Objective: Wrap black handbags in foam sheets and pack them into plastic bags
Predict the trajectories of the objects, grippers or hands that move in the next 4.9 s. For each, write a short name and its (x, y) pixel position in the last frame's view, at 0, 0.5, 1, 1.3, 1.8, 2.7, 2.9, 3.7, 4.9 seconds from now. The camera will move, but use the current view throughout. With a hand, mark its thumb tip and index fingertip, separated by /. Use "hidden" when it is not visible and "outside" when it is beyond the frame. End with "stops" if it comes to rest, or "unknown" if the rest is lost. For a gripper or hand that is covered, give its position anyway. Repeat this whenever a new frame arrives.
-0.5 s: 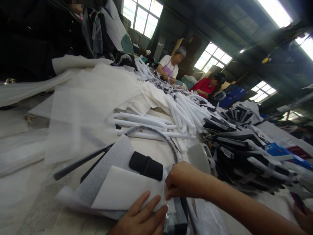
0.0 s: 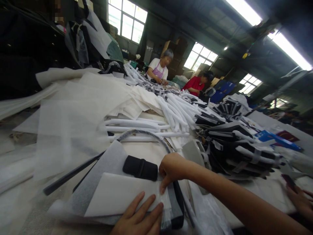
black handbag wrapped in foam: (133, 186) (134, 187) (137, 186) (137, 190) (148, 173) (147, 169) (147, 170) (146, 168) (149, 169)
left hand: (159, 225)/(161, 218) (159, 227)/(162, 218) outside/(164, 222) (109, 219)/(133, 206) (121, 204)/(137, 191) (118, 201)/(133, 190) (116, 199)/(131, 189) (117, 203)/(129, 183) (120, 204)/(134, 187)
right hand: (160, 195)/(167, 179) (161, 183)/(165, 179) outside/(162, 217) (177, 226)/(161, 211) (165, 203)/(153, 191) (152, 202)/(139, 192) (152, 202)/(140, 192) (144, 195)/(135, 186) (211, 207)/(210, 192)

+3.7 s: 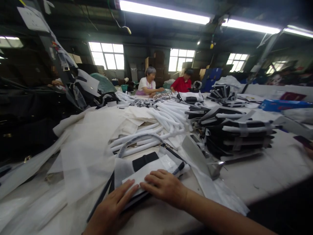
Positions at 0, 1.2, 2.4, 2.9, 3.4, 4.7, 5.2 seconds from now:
black handbag wrapped in foam: (147, 171) (151, 172) (150, 170) (150, 169) (147, 169) (152, 181) (153, 183)
clear plastic strip: hidden hidden (205, 188) (182, 206) (154, 227) (144, 160) (143, 161)
left hand: (131, 206)/(136, 187) (133, 206)/(140, 188) (136, 199)/(137, 180) (136, 195)/(137, 177) (131, 195)/(135, 175) (139, 210)/(148, 201) unknown
right hand: (149, 192)/(140, 187) (211, 187)/(209, 175) (198, 183)/(195, 186) outside (147, 215)/(141, 189) (146, 155)/(148, 155) (140, 154)/(142, 153)

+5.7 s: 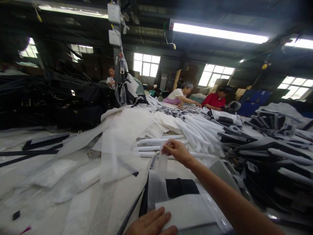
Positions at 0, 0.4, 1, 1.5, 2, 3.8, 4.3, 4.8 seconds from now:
black handbag wrapped in foam: (182, 204) (178, 206) (187, 206) (187, 207) (180, 206) (187, 206) (189, 207) (187, 209)
clear plastic strip: (162, 163) (163, 188) (167, 211) (166, 213) (163, 207) outside stops
left hand: outside/(175, 229) outside/(173, 229) outside/(169, 218) outside/(165, 223) outside/(168, 225) outside/(169, 221) outside/(172, 228) outside/(172, 228)
right hand: (162, 145)/(164, 148) (167, 180)/(168, 182) outside outside (160, 183)/(158, 187) unknown

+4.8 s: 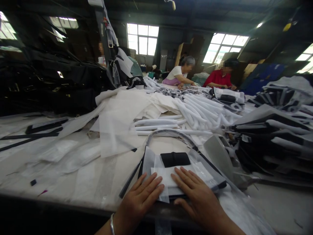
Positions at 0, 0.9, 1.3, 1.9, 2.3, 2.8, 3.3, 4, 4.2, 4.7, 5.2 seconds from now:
black handbag wrapped in foam: (179, 174) (179, 174) (180, 174) (182, 175) (183, 176) (185, 179) (183, 180) (177, 175) (177, 173) stops
clear plastic strip: (163, 196) (167, 200) (167, 212) (164, 215) (167, 212) (167, 217) (171, 198) (163, 182) (163, 179) stops
left hand: (155, 197)/(163, 187) (161, 202)/(170, 194) (162, 204)/(170, 193) (160, 204)/(171, 192) (160, 202)/(171, 191) (161, 203)/(172, 190) (161, 202)/(171, 192) (160, 201)/(167, 192) (159, 199)/(165, 191) (155, 197)/(162, 193) (156, 199)/(164, 192)
right hand: (175, 198)/(172, 176) (179, 198)/(173, 176) (179, 198)/(172, 178) (175, 234)/(166, 229) outside outside (187, 213)/(175, 213) (177, 196)/(169, 197) (173, 186)/(166, 189) (170, 184)/(169, 189) (171, 184)/(168, 179)

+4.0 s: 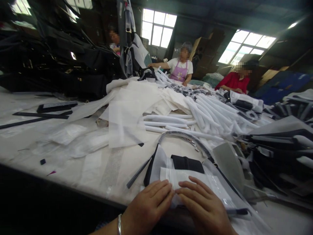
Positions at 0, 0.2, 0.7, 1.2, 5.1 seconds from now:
left hand: (168, 203)/(175, 195) (168, 201)/(174, 193) (164, 198)/(170, 195) (164, 200)/(172, 194) unknown
right hand: (188, 202)/(179, 202) (183, 190)/(175, 192) (178, 187)/(177, 191) (179, 186)/(177, 181) unknown

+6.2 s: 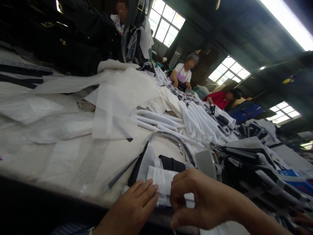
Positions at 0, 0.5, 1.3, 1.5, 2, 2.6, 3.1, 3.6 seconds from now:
black handbag wrapped in foam: (166, 180) (166, 181) (171, 181) (173, 180) (175, 181) (174, 179) (175, 182) (173, 179)
clear plastic strip: (158, 180) (158, 192) (160, 187) (161, 185) (160, 183) stops
left hand: (153, 205)/(161, 195) (150, 201)/(162, 190) (153, 202)/(158, 195) (152, 201)/(158, 194) (151, 201)/(158, 193) stops
right hand: outside/(178, 221) (162, 190)/(164, 185) (157, 186)/(160, 176) (156, 185)/(161, 173) (156, 176)/(164, 169) (157, 177)/(158, 160) (160, 180)/(157, 143) (158, 163)/(157, 142)

